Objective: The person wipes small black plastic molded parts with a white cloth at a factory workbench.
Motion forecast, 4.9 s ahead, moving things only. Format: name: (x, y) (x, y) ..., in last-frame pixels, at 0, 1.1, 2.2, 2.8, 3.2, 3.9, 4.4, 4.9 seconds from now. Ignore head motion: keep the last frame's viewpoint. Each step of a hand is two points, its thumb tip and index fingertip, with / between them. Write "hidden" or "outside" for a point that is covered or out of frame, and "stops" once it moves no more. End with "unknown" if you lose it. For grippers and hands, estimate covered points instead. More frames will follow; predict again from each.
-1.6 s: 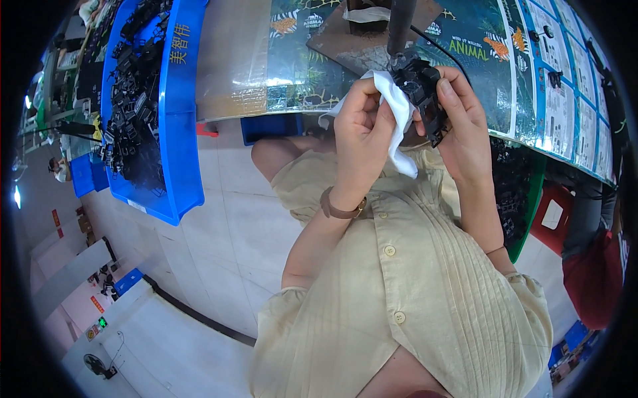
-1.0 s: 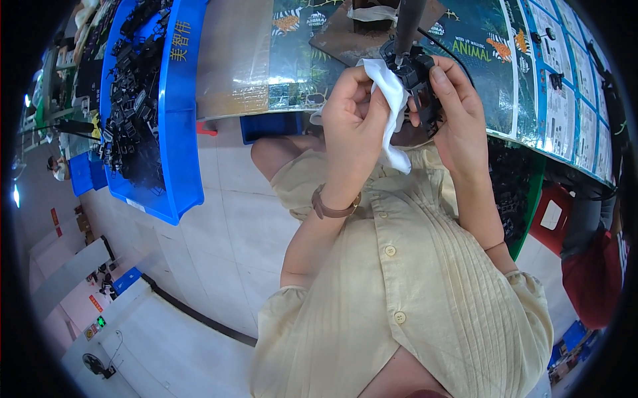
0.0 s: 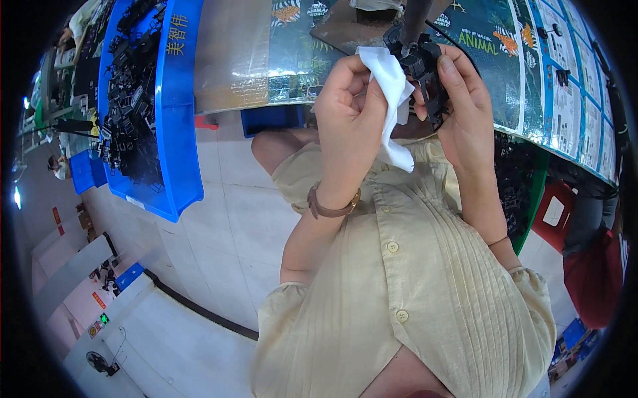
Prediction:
white cloth: (392, 96) (380, 108) (388, 116) stops
left hand: (380, 74)/(382, 62) (360, 73)/(367, 65) (369, 71)/(387, 70) (366, 68)/(383, 66) (373, 64)/(391, 65) (370, 67)/(389, 65) (368, 65)/(387, 66) (372, 64)/(393, 68)

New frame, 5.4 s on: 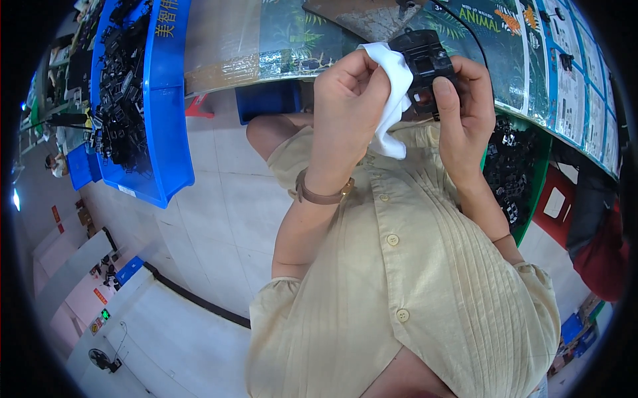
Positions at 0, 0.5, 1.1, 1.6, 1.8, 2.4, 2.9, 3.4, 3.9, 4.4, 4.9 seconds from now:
white cloth: (396, 88) (389, 111) (392, 108) (392, 106) (396, 110) (363, 87) (366, 91) (374, 87) stops
black plastic molded part: (424, 70) (426, 74) (425, 77) (426, 80) (426, 79) (422, 81) (419, 85) (422, 54) (426, 43) stops
left hand: (387, 61)/(400, 62) (365, 64)/(394, 67) (362, 67)/(385, 67) (391, 83)/(399, 86) (391, 87)/(395, 78) (376, 84)/(383, 87) (384, 88)/(386, 86) (377, 78)/(377, 65) (370, 79)/(370, 69) (367, 79)/(367, 70) (362, 80)/(364, 72)
right hand: (436, 83)/(444, 64) (445, 87)/(444, 67) (447, 88)/(447, 69) (443, 97)/(449, 75) (447, 95)/(451, 73) (441, 98)/(445, 76) (437, 103)/(441, 81) (443, 59)/(439, 47) (451, 39)/(441, 27) (456, 37)/(438, 22) (451, 24)/(437, 21)

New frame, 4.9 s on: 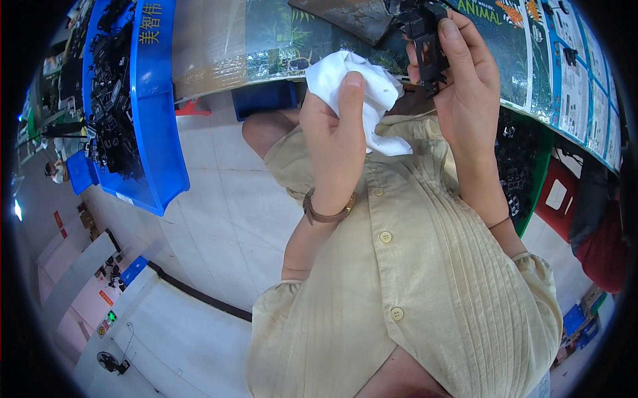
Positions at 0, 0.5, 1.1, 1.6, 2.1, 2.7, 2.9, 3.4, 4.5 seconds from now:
white cloth: (366, 91) (365, 91) (353, 102) (354, 91) (353, 88) (366, 84) (366, 83) (368, 84) (383, 81)
black plastic molded part: (424, 38) (421, 38) (419, 39) (422, 39) (420, 39) (418, 42) (417, 40) (420, 41) (418, 64)
left hand: (353, 79)/(356, 69) (352, 81)/(356, 71) (307, 93)/(332, 64) (334, 100)/(342, 70) (329, 82)/(339, 60) (332, 66)/(349, 46) (334, 61)/(352, 46) (334, 62)/(352, 43) (372, 52)/(383, 49)
right hand: (449, 16)/(434, 12) (452, 15)/(435, 12) (449, 15)/(433, 11) (449, 14)/(433, 14) (449, 14)/(431, 11) (447, 18)/(433, 17) (446, 16)/(430, 13) (449, 14)/(431, 13) (437, 74)/(433, 55)

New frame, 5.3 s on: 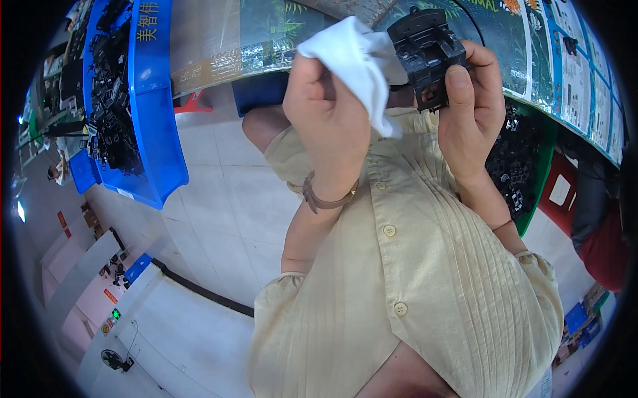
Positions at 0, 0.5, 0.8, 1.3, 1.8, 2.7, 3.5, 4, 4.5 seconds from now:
white cloth: (359, 66) (375, 108) (387, 148) (393, 145) hidden hidden hidden (328, 80) (372, 126)
black plastic molded part: (429, 57) (424, 74) (416, 79) (421, 80) (423, 76) (436, 88) (438, 74) (435, 66) (428, 76)
left hand: (342, 55)/(348, 41) (394, 99)/(385, 74) (390, 96)/(382, 92) (392, 97)/(389, 90) (401, 91)/(395, 79) (426, 93)/(418, 88) (405, 85)/(406, 78) (400, 72)/(404, 66) (412, 76)/(409, 61)
right hand: (450, 74)/(449, 49) (453, 90)/(447, 66) (447, 85)/(433, 67) (451, 85)/(432, 64) (451, 71)/(425, 67) (459, 74)/(426, 97) (433, 107)/(438, 59) (439, 85)/(433, 53) (455, 59)/(413, 66)

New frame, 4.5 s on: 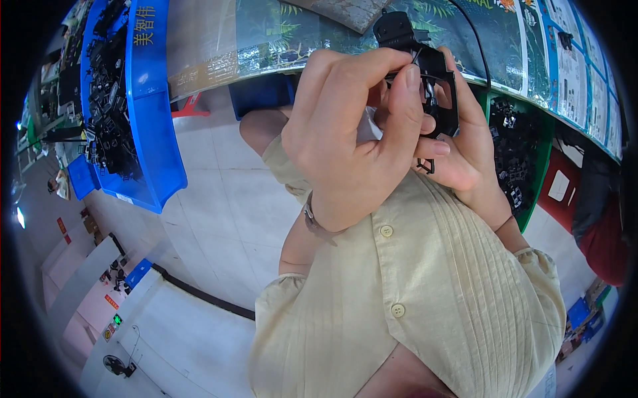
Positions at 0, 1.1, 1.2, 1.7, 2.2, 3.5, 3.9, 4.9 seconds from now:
white cloth: (368, 125) hidden hidden (364, 84) (301, 159) (350, 54) (359, 64) (377, 93)
black plastic molded part: (423, 75) (430, 58) (436, 56) (413, 19) (398, 17) (403, 17) (402, 15) (431, 72)
left hand: (407, 74)/(404, 59) (402, 63)/(400, 57) (406, 63)/(402, 54) (381, 43)/(338, 18) (290, 144)/(287, 149) (321, 39)/(330, 11) (343, 30)/(351, 13) (375, 78)/(388, 72)
right hand: (449, 56)/(408, 64) (452, 62)/(416, 50) (449, 68)/(423, 43) (421, 26)/(413, 3) (395, 23)/(400, 7) (402, 20)/outside (402, 19)/outside (410, 97)/(451, 62)

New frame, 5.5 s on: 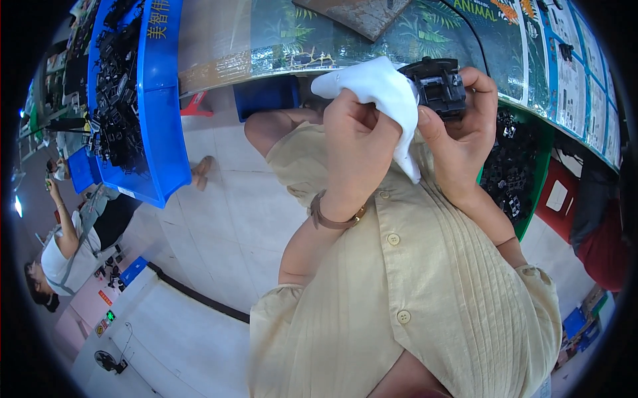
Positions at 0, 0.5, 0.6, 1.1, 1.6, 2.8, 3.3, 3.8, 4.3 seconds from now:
white cloth: (385, 98) (329, 103) (332, 95) (374, 76) (378, 78) (354, 94) (347, 97) (261, 131) (423, 166)
black plastic molded part: (436, 88) (440, 86) (439, 84) (438, 90) (441, 92) (448, 98) (436, 117) hidden hidden
left hand: (396, 93)/(398, 86) (340, 100)/(322, 76) (346, 98)/(326, 70) (380, 99)/(385, 80) (392, 106)/(401, 82) (333, 103)/(340, 85) (322, 112)/(329, 87) (230, 162)/(228, 143) (460, 179)/(465, 154)
right hand: (411, 116)/(455, 76) (466, 67)/(417, 65) (460, 66)/(403, 67) (454, 73)/(429, 87) (455, 72)/(429, 92) (440, 125)/(460, 75) (432, 144)/(443, 90) (513, 161)/(513, 156) (488, 140)/(513, 108)

